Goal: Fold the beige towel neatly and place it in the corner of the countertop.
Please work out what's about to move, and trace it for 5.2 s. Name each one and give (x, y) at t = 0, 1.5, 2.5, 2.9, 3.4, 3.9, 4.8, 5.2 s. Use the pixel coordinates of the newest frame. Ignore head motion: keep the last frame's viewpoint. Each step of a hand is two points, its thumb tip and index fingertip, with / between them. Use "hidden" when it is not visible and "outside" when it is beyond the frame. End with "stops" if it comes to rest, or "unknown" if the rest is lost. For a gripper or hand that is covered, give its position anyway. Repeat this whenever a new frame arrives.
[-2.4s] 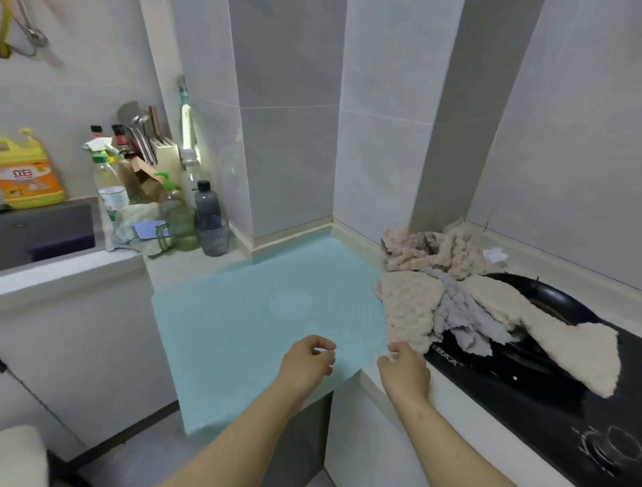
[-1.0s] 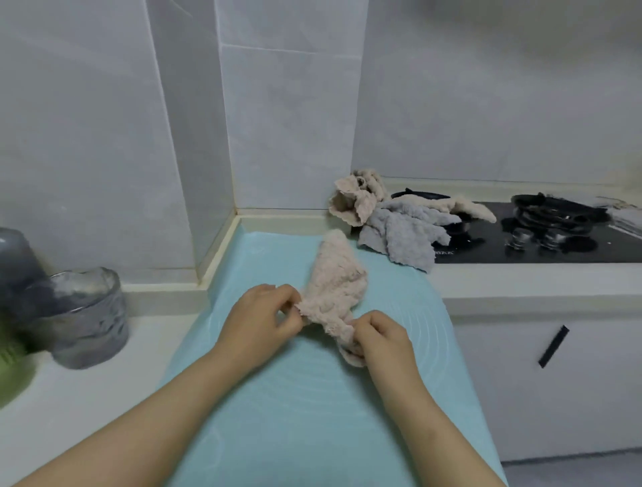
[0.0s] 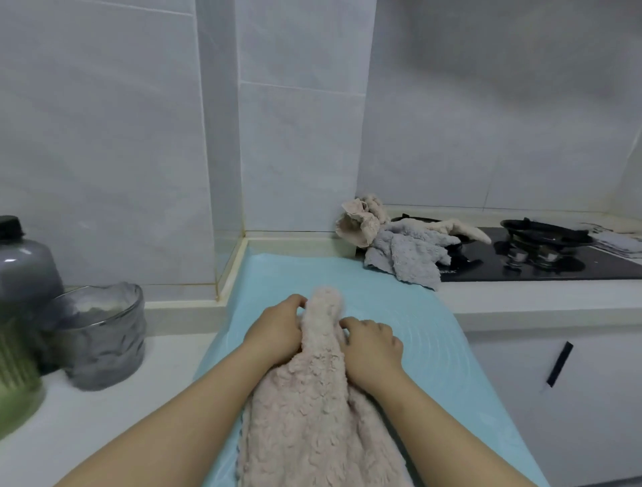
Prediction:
beige towel: (319, 402) (326, 330) (333, 345) (342, 404) (337, 356) (330, 354) (343, 334) (341, 333)
left hand: (306, 317)/(308, 304) (274, 370)/(285, 339) (236, 367)/(254, 357) (243, 417)/(246, 414) (241, 303)/(245, 302) (248, 315)/(255, 308) (276, 285)/(282, 269) (277, 316)/(269, 299)
right hand: (336, 327)/(337, 326) (349, 381)/(353, 358) (442, 381)/(416, 369) (457, 447)/(462, 457) (422, 320)/(425, 327) (398, 311)/(398, 313) (415, 303)/(420, 296) (408, 312)/(423, 317)

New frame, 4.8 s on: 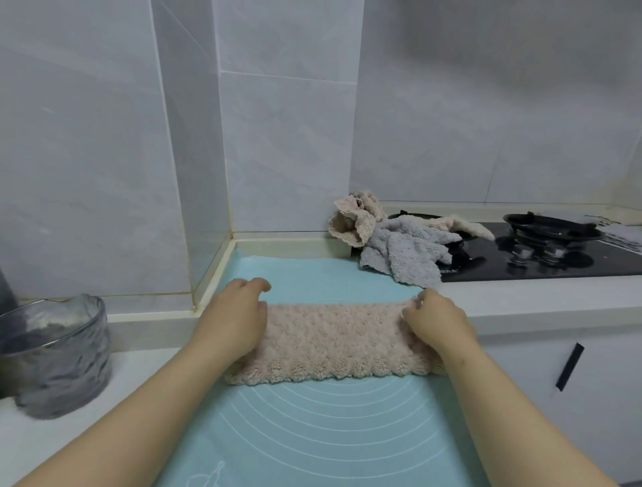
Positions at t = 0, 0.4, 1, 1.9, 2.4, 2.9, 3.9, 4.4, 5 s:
beige towel: (336, 342) (333, 342) (334, 336) (290, 332) (286, 335) (287, 340) (541, 323) outside outside
left hand: (259, 292)/(267, 274) (261, 326)/(254, 306) (300, 338)/(306, 312) (260, 308)/(267, 288) (267, 317)/(268, 299) (271, 322)/(255, 295) (540, 284)/(546, 265) outside outside
right hand: (413, 307)/(419, 300) (406, 317)/(423, 323) (415, 326)/(418, 304) (308, 291)/(304, 295) (289, 319)/(298, 296) (293, 320)/(310, 288) (614, 308)/(596, 311) outside outside

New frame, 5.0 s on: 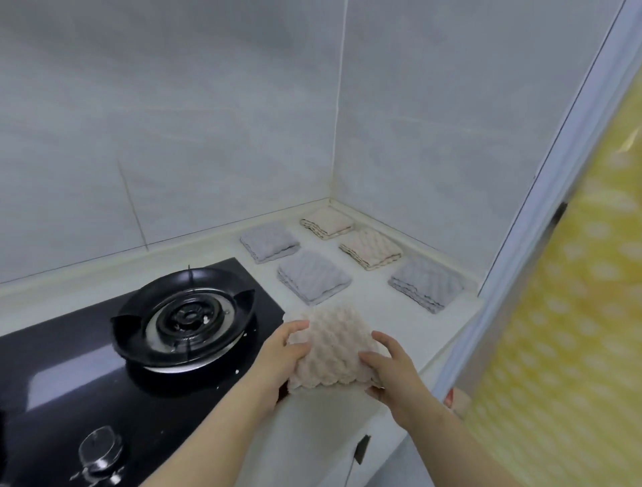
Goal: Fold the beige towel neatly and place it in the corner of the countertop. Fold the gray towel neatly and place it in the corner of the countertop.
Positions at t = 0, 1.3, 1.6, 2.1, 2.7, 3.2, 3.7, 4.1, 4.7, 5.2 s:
beige towel: (330, 349) (355, 317) stops
left hand: (309, 345)/(313, 326) (296, 352)/(285, 334) outside unknown
right hand: (359, 354)/(364, 332) (326, 327)/(314, 312) outside unknown

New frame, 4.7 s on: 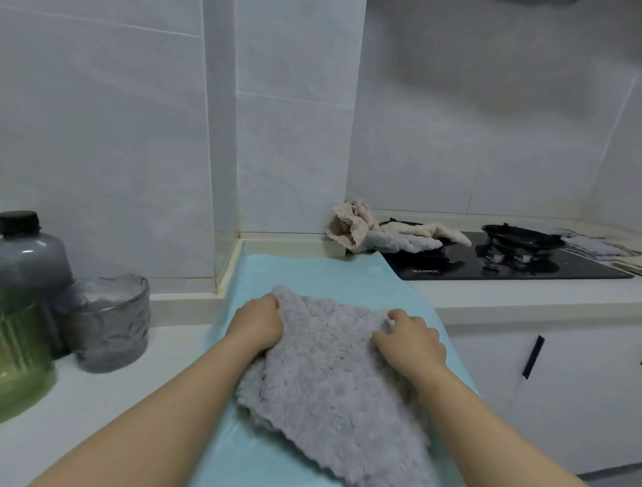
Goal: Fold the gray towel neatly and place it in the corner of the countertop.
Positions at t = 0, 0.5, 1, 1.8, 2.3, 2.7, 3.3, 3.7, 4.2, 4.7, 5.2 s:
gray towel: (336, 382) (323, 338) (318, 347) (324, 333) (329, 323) (327, 322) (328, 327) (332, 325) (336, 397) (332, 352) (326, 358)
left hand: (271, 311)/(276, 304) (275, 265)/(265, 246) (266, 285)/(264, 270) (252, 284)/(262, 278) (302, 349)/(294, 349) (261, 350)/(274, 347) (258, 349)/(271, 341) (248, 341)/(264, 337) (233, 415)/(237, 404) (261, 297)/(254, 300) (264, 306)/(261, 308)
right hand: (380, 328)/(387, 311) (377, 276)/(366, 274) (362, 295)/(354, 290) (370, 297)/(362, 291) (354, 343)/(362, 346) (372, 361)/(374, 369) (356, 369)/(372, 350) (430, 372)/(405, 361) (465, 474)/(486, 477) (411, 317)/(429, 328) (406, 321)/(402, 328)

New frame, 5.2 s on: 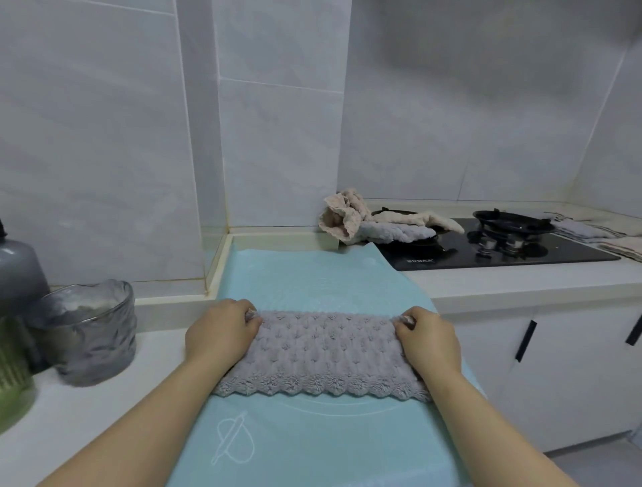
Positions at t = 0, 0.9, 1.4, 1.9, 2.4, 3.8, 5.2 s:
gray towel: (324, 354) (319, 353) (325, 354) (323, 320) (321, 326) (326, 314) (280, 309)
left hand: (258, 305)/(255, 306) (261, 310)/(258, 309) (255, 318)/(248, 312) (250, 270)/(254, 272) (248, 290)/(250, 288) (326, 318)/(322, 280) (234, 286)/(243, 284)
right hand: (403, 315)/(400, 321) (399, 322)/(389, 318) (394, 326)/(395, 320) (393, 278)/(386, 273) (389, 287)/(380, 288) (385, 292)/(398, 273) (307, 282)/(302, 278)

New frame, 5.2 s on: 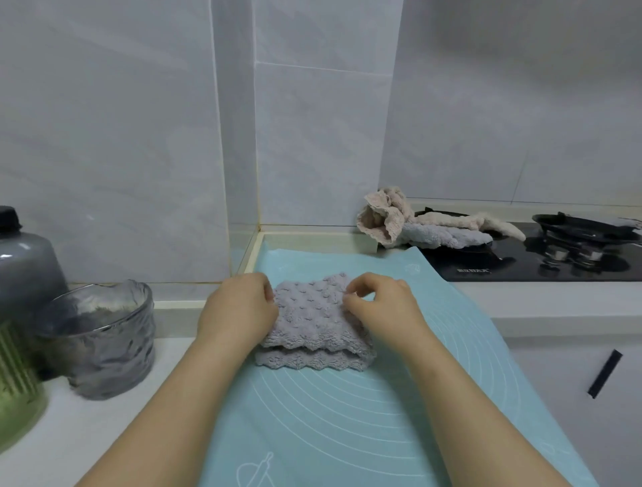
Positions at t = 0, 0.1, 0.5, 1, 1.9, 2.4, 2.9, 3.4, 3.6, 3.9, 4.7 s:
gray towel: (314, 323) (317, 324) (318, 324) (314, 326) (379, 295) outside outside outside outside outside outside
left hand: (263, 293)/(273, 291) (277, 277)/(285, 263) (306, 318)/(301, 308) (296, 308)/(298, 300) (364, 287)/(353, 303) (622, 284)/(625, 268) outside outside outside outside outside/(638, 213)
right hand: (347, 294)/(340, 288) (344, 287)/(334, 278) (328, 314)/(328, 296) (328, 305)/(328, 309) (406, 287)/(418, 291) outside outside outside outside outside outside

